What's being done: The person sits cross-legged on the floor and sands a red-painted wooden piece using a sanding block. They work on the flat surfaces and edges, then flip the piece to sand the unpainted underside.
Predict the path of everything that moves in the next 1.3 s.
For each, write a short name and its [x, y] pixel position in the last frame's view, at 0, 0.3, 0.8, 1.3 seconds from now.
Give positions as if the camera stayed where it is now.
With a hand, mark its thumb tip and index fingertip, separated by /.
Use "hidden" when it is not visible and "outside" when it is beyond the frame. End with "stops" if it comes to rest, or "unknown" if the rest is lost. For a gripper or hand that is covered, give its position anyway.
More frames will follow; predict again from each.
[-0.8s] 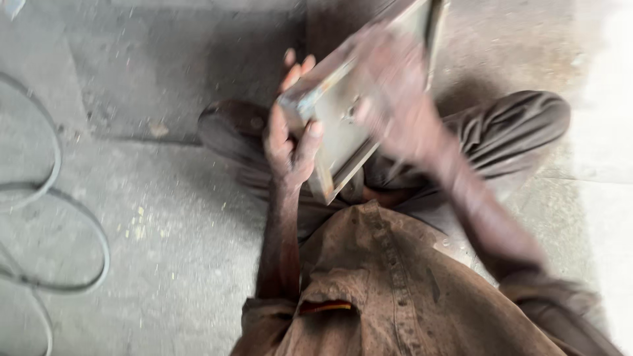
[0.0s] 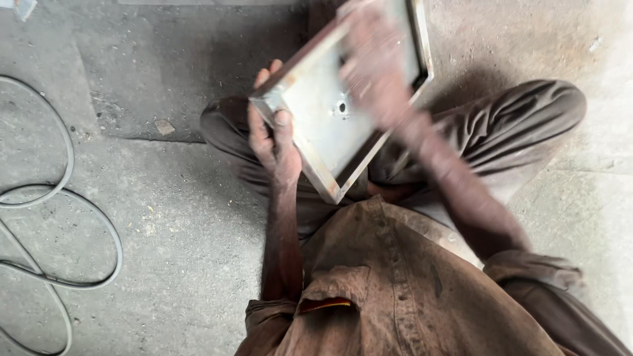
small dark sanding block: [364, 42] [386, 28] [347, 74] [347, 57]
left hand: [283, 112]/[263, 77] [274, 118]/[258, 82] [288, 100]/[270, 70] [294, 104]/[259, 75]
right hand: [352, 52]/[352, 11] [381, 25]/outside [342, 86]/[327, 48] [348, 86]/[332, 60]

